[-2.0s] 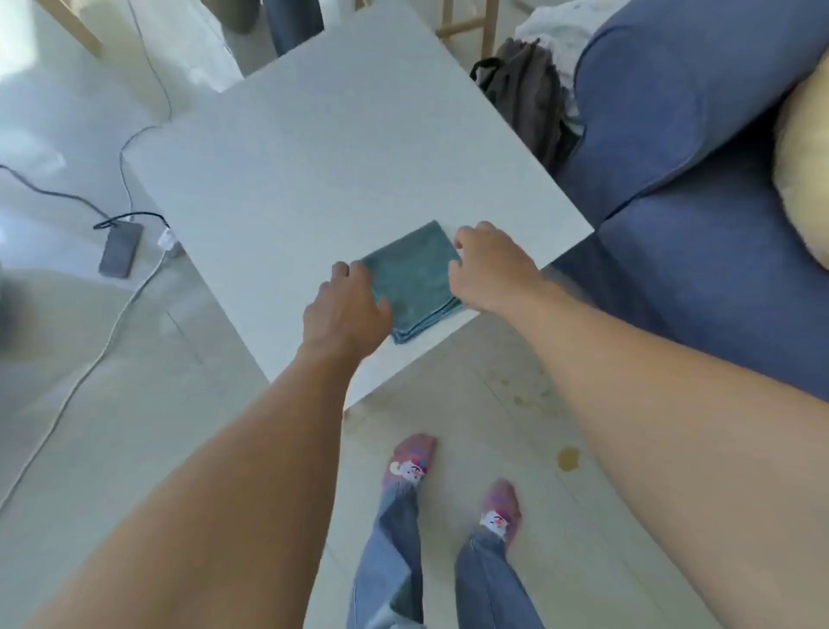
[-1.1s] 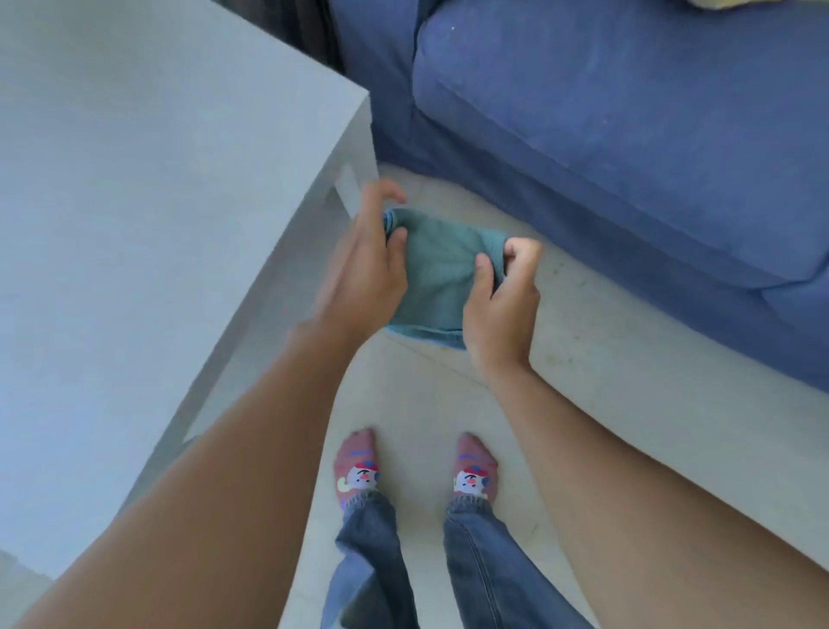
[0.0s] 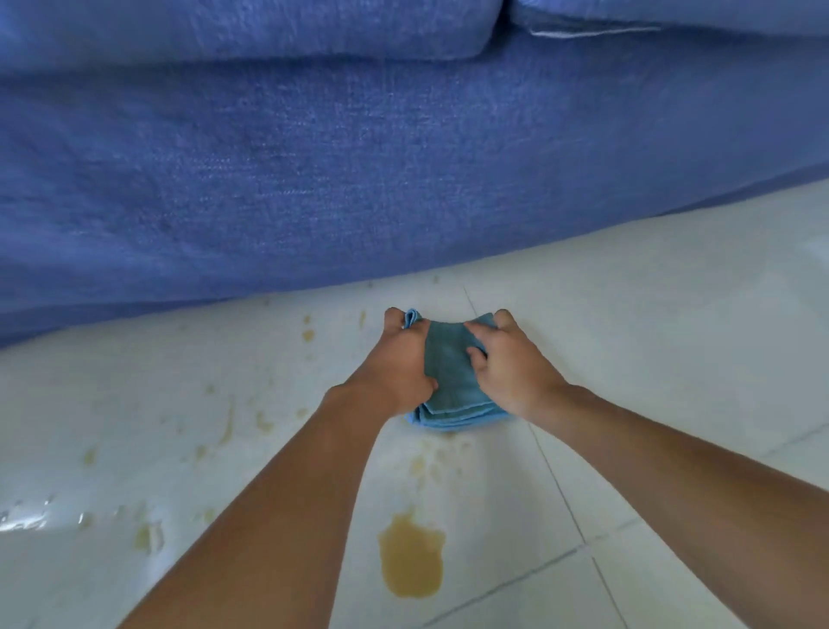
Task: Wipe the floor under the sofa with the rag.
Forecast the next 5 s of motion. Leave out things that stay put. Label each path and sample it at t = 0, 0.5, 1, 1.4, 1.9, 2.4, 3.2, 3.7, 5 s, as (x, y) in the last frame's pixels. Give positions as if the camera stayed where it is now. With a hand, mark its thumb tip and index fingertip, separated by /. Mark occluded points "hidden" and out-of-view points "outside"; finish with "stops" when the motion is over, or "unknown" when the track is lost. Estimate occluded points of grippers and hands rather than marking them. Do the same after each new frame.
folded teal rag: (453, 371) (457, 366) (427, 308) (409, 293) (258, 327) (389, 344) (485, 425) (506, 454) (401, 534)
left hand: (428, 380)/(433, 339) (360, 350)/(351, 299) (331, 392)/(290, 312) (256, 395)/(215, 320) (210, 446)/(169, 347) (217, 455)/(199, 359) (204, 526)/(201, 374) (191, 534)/(211, 373) (205, 590)/(222, 415)
right hand: (470, 346)/(465, 328) (427, 386)/(422, 332) (395, 319)/(397, 275) (372, 296)/(377, 263) (227, 335)/(210, 296) (363, 362)/(354, 316) (448, 437)/(465, 387) (481, 450)/(502, 402) (344, 559)/(385, 483)

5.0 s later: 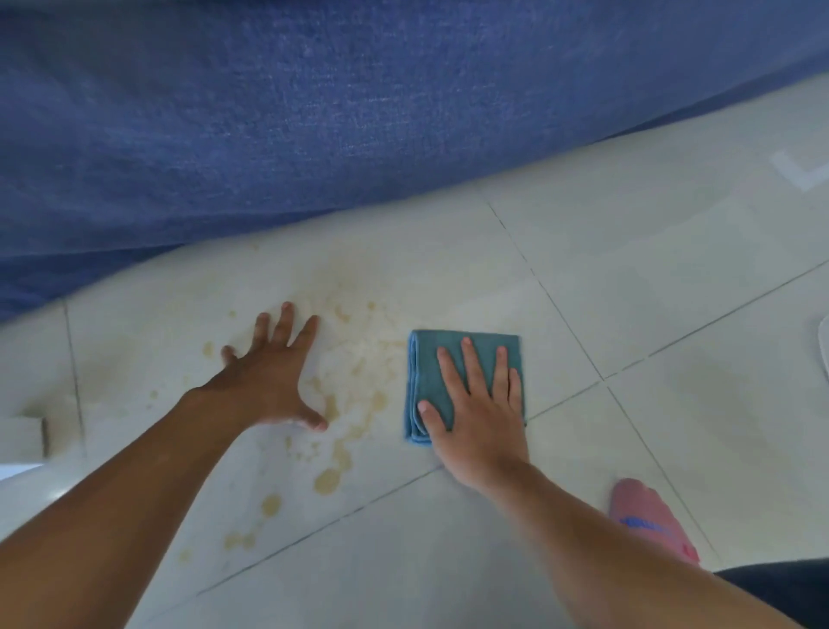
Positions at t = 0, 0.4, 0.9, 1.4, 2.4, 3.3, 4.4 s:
folded teal rag: (465, 386) (468, 358) (405, 381) (411, 345) (296, 279) (133, 331) (311, 442)
left hand: (328, 432)/(311, 311) (326, 438)/(311, 319) (323, 431)/(306, 315) (311, 415)/(259, 309) (216, 437)/(155, 344) (173, 566)/(96, 442) (176, 597)/(98, 449)
right hand: (426, 404)/(446, 353) (430, 372)/(452, 327) (366, 405)/(378, 349) (375, 364)/(395, 312) (257, 294)/(280, 243) (101, 361)/(73, 318) (268, 491)/(294, 408)

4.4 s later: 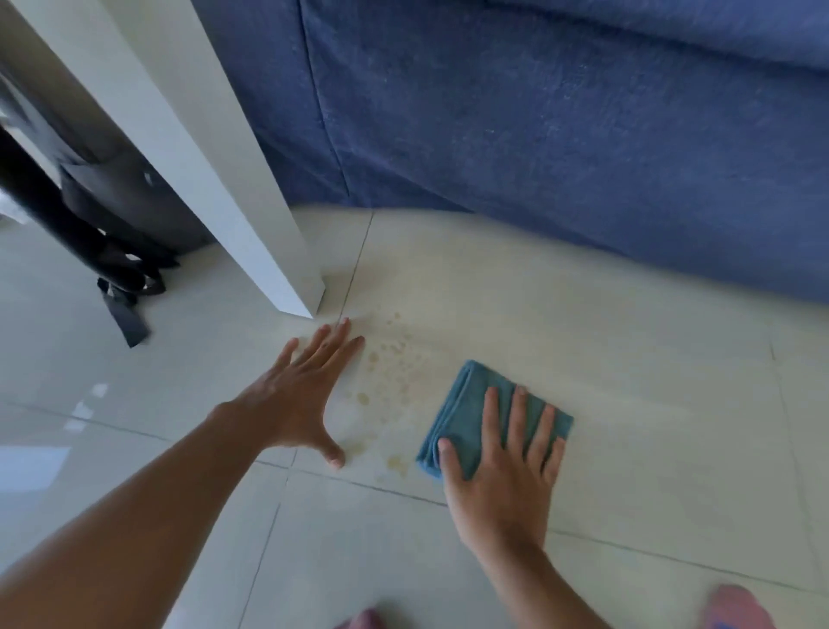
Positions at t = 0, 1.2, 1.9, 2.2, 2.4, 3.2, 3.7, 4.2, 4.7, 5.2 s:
folded teal rag: (494, 429) (369, 336) (540, 461) (575, 388) (673, 452) (667, 335) (627, 313) (594, 375) (619, 495) (708, 472)
left hand: (350, 470)/(355, 329) (310, 492)/(301, 340) (432, 366)/(422, 297) (494, 383)/(489, 314) (498, 377)/(494, 315) (484, 356)/(491, 317) (479, 355)/(494, 314) (481, 349)/(494, 310) (480, 355)/(488, 318) (480, 371)/(477, 318)
right hand: (442, 443)/(491, 392) (329, 359)/(352, 297) (496, 481)/(525, 421) (536, 392)/(585, 361) (625, 448)/(674, 421) (623, 320)/(678, 310) (586, 300)/(632, 280) (551, 374)/(593, 339) (574, 492)/(615, 453) (665, 462)/(717, 441)

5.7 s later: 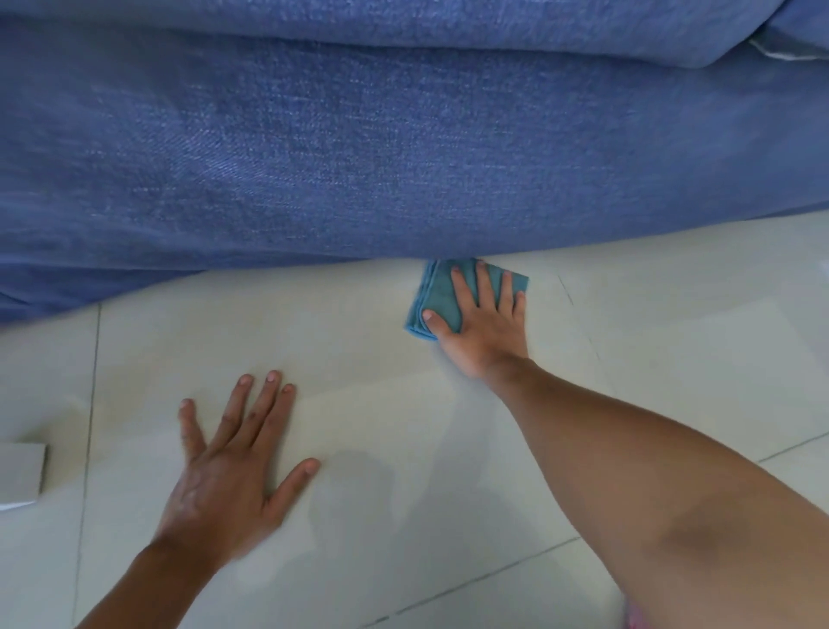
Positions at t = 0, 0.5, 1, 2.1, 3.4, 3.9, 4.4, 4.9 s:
folded teal rag: (466, 300) (256, 346) (134, 429) outside (358, 427) (352, 498) (381, 508) (402, 563)
left hand: (307, 463)/(287, 394) (167, 537)/(121, 463) (93, 610)/(37, 541) (144, 628)/(103, 554) (311, 445)/(304, 438) (261, 545)/(237, 474) (164, 557)/(144, 493) (165, 558)/(147, 491)
right hand: (430, 312)/(459, 269) (203, 387)/(224, 312) (66, 493)/(87, 392) outside/(211, 619) (435, 446)/(429, 440) (344, 499)/(353, 446) (332, 508)/(358, 437) (352, 571)/(367, 489)

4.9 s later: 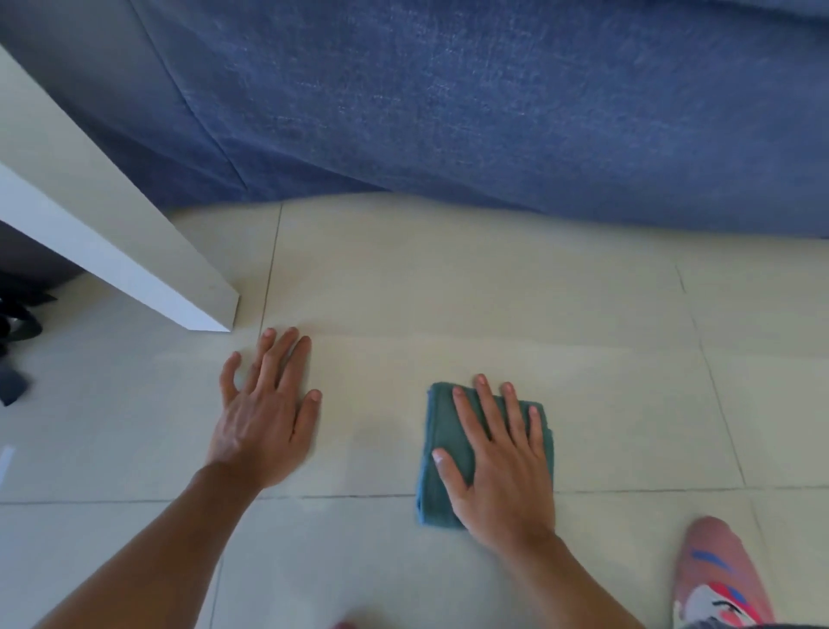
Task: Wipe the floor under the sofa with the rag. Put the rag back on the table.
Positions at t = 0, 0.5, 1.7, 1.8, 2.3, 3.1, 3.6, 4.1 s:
folded teal rag: (484, 457) (543, 340) (313, 386) (314, 388) (328, 375) (362, 336) hidden hidden
left hand: (310, 393)/(301, 344) (313, 391)/(302, 344) (265, 375)/(236, 360) (265, 376)/(235, 375) (297, 353)/(262, 341) (335, 342)/(311, 294) unknown
right hand: (443, 449)/(464, 394) (513, 319)/(547, 287) (339, 342)/(354, 326) (346, 348)/(360, 345) (345, 367)/(335, 349) (388, 325)/(378, 300) unknown

